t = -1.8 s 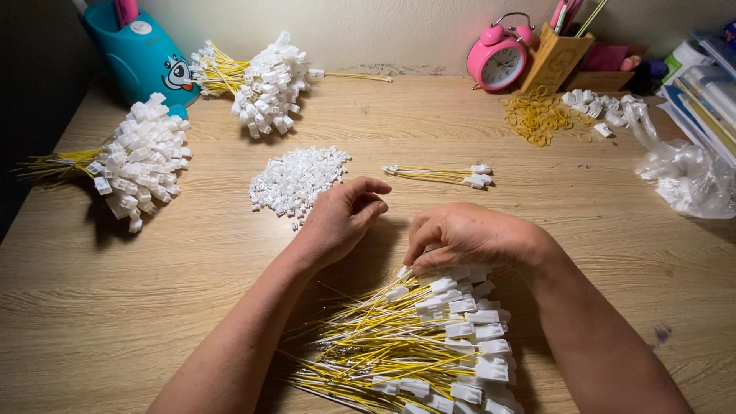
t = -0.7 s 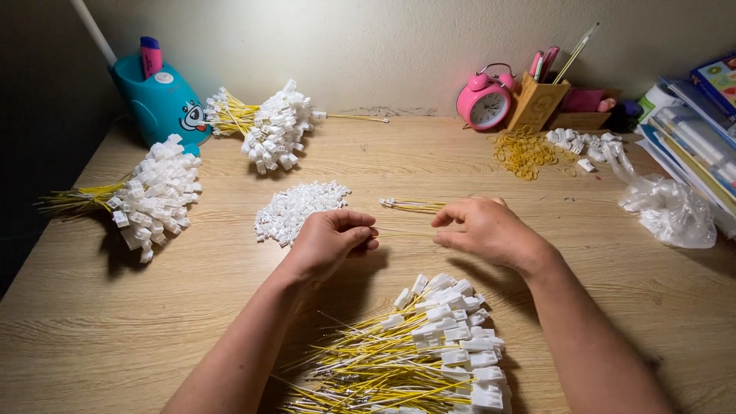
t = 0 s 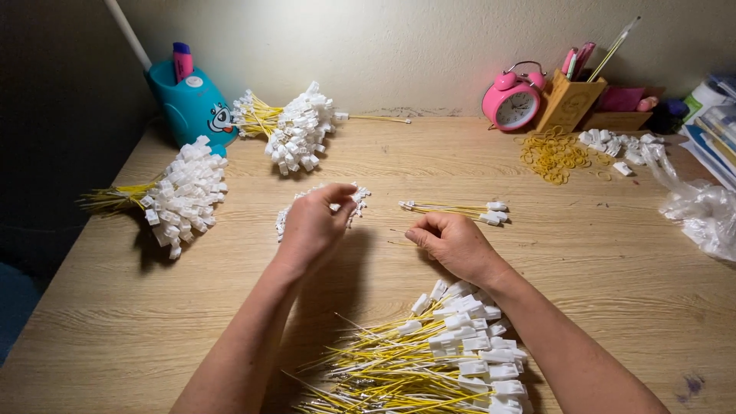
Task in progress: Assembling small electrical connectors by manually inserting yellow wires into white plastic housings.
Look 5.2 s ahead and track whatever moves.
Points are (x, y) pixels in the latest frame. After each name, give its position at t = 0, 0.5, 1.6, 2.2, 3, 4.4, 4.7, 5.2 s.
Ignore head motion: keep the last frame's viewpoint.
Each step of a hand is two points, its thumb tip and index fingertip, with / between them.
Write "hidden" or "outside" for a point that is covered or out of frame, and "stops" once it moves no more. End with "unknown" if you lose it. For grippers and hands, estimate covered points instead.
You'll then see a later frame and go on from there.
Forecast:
yellow and white wire pair with white plug: (401, 233) (404, 234) (415, 241) (421, 243) (421, 244) (412, 229) stops
left hand: (354, 206)/(359, 191) (367, 184)/(366, 185) (394, 231)/(397, 222) (397, 236)/(401, 222) (400, 238)/(400, 220) (398, 233)/(392, 219) (392, 230)/(389, 217) (391, 228)/(389, 216)
right hand: (411, 232)/(409, 236) (411, 235)/(410, 239) (420, 234)/(415, 235) (423, 237)/(420, 244) (425, 241)/(427, 249) (420, 231)/(417, 231) stops

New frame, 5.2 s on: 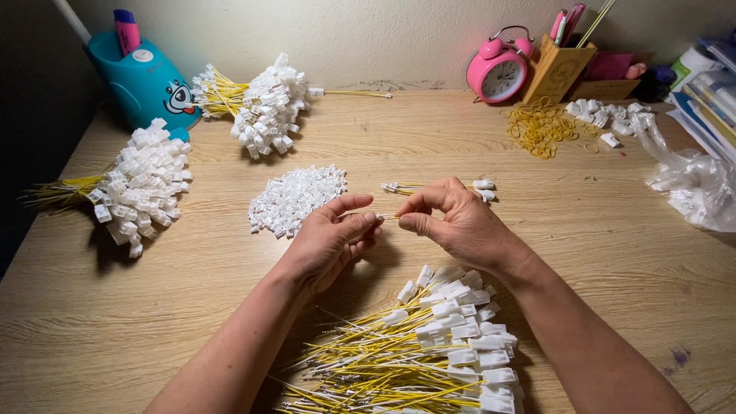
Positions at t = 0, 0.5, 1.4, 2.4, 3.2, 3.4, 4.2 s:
yellow and white wire pair with white plug: (392, 216) (390, 214) (390, 217) (389, 222) (401, 224) (401, 223) (426, 200)
tiny white connector housing: (379, 217) (380, 217) (384, 222) (383, 225) (384, 227) (385, 227) (399, 195)
left hand: (372, 214)/(369, 200) (373, 214)/(370, 199) (378, 220)/(373, 204) (378, 224)/(372, 204) (382, 227)/(377, 202) (383, 228)/(379, 201) (353, 210)/(357, 188)
right hand: (399, 221)/(400, 217) (394, 215)/(398, 217) (392, 220)/(398, 222) (390, 223)/(397, 228) (391, 229)/(395, 229) (392, 229)/(398, 228) (426, 206)/(418, 193)

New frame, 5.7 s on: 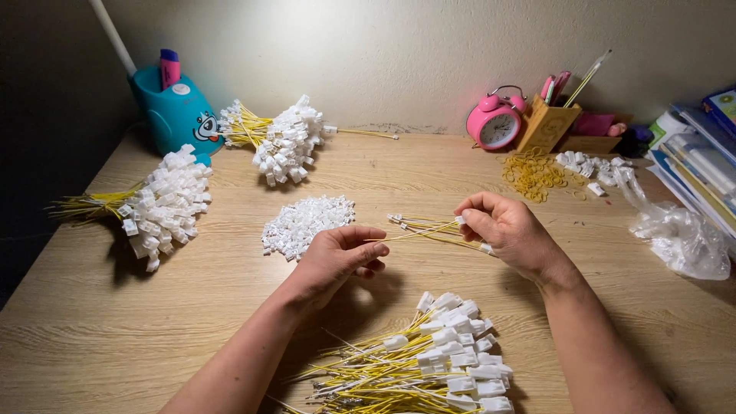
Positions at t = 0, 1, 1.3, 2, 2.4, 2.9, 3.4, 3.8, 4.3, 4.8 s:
yellow and white wire pair with white plug: (421, 231) (407, 225) (402, 245) (394, 244) (398, 243) (392, 249) (392, 249) (396, 246) (395, 243) (396, 251)
left hand: (385, 246)/(385, 235) (357, 223)/(356, 209) (362, 231)/(359, 214) (384, 248)/(386, 223) (317, 244)/(320, 239) (318, 259)/(316, 256) (324, 254)/(322, 250) (381, 248)/(379, 240) (383, 254)/(381, 252) (373, 236)/(380, 238)
right hand: (463, 216)/(456, 215) (455, 222)/(451, 225) (441, 253)/(444, 262) (398, 250)/(398, 249) (404, 244)/(404, 248) (402, 252)/(402, 254) (402, 255)/(401, 256) (403, 249)/(402, 249) stops

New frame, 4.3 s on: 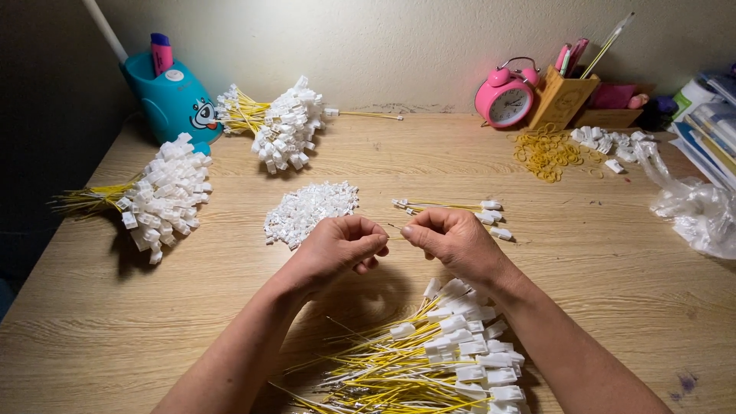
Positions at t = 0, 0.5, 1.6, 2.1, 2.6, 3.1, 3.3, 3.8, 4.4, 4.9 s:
yellow and white wire pair with white plug: (399, 229) (400, 238) (410, 250) (407, 239) (410, 246) (411, 249) (410, 247) (404, 248) (407, 243) (400, 233)
tiny white connector housing: hidden hidden (394, 241) (389, 236) (390, 235) (393, 238) (392, 239) (395, 237) (398, 234) (388, 227)
left hand: (387, 241)/(385, 239) (376, 222)/(384, 224) (391, 235)/(396, 235) (389, 228)/(392, 228) (385, 228)/(392, 227) (389, 230)/(395, 230) (388, 230)/(395, 229) (394, 231)/(392, 221) (397, 231)/(399, 235) (385, 223)/(389, 231)
right hand: (406, 233)/(406, 233) (406, 233)/(406, 238) (410, 248)/(411, 257) (412, 237)/(412, 245) (412, 240)/(413, 252) (412, 243)/(416, 253) (411, 239)/(414, 247) (404, 240)/(408, 249) (409, 233)/(407, 234) (404, 234)/(403, 235)

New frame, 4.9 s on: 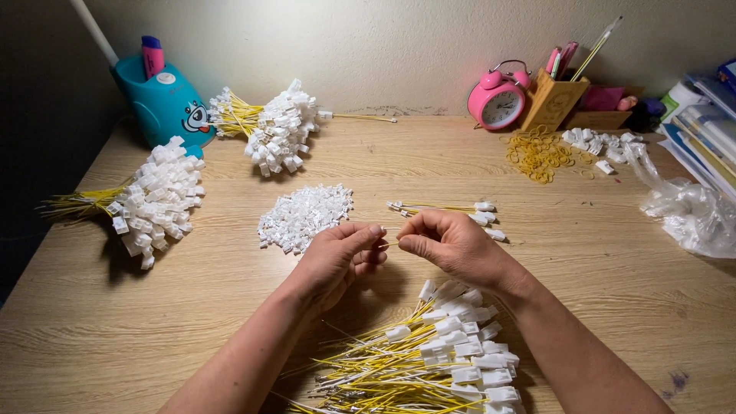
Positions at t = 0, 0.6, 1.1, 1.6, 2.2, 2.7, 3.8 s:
yellow and white wire pair with white plug: (394, 236) (399, 235) (398, 236) (398, 236) (397, 234) (420, 238) (419, 239)
right hand: (398, 237)/(397, 238) (409, 235)/(415, 240) (409, 236)/(413, 239) (407, 238)/(412, 241) (408, 234)/(409, 235) (400, 242)/(404, 226) (406, 244)/(407, 244)

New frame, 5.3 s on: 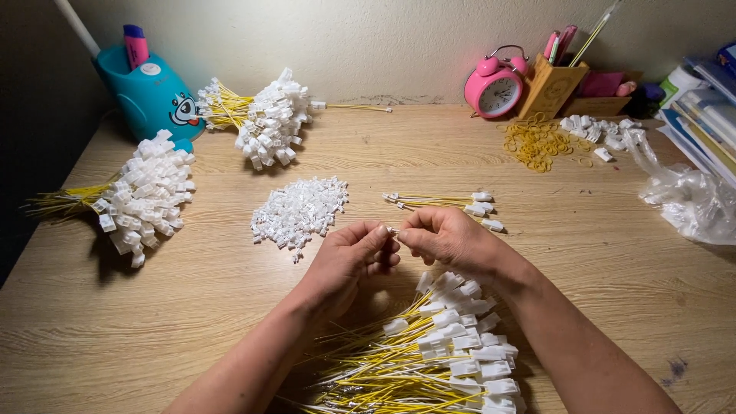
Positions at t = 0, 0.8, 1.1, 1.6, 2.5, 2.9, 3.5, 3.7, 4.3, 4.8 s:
yellow and white wire pair with white plug: (399, 233) (394, 224) (395, 225) (395, 227) (399, 230) (414, 232) (401, 219) (423, 204) (433, 215) (433, 215)
tiny white connector housing: (390, 231) (379, 223) (381, 224) (383, 226) (388, 229) (389, 229) (374, 218) (391, 198) (389, 209) (389, 209)
yellow and white wire pair with white plug: hidden hidden hidden hidden hidden hidden hidden hidden (413, 308) (433, 252)
left hand: (386, 228)/(395, 234) (375, 221)/(384, 231) (376, 221)/(384, 232) (376, 223)/(383, 232) (383, 226)/(387, 232) (386, 228)/(391, 233) (373, 218)/(379, 222) (371, 222)/(372, 210) (403, 256)/(408, 243) (415, 290)/(417, 300)
right hand: (402, 239)/(403, 241) (398, 221)/(400, 227) (399, 224)/(400, 225) (398, 224)/(405, 230) (403, 237)/(403, 238) (402, 239)/(404, 237) (418, 224)/(414, 223) (433, 209)/(431, 201) (423, 299)/(426, 295) (469, 227)/(468, 236)

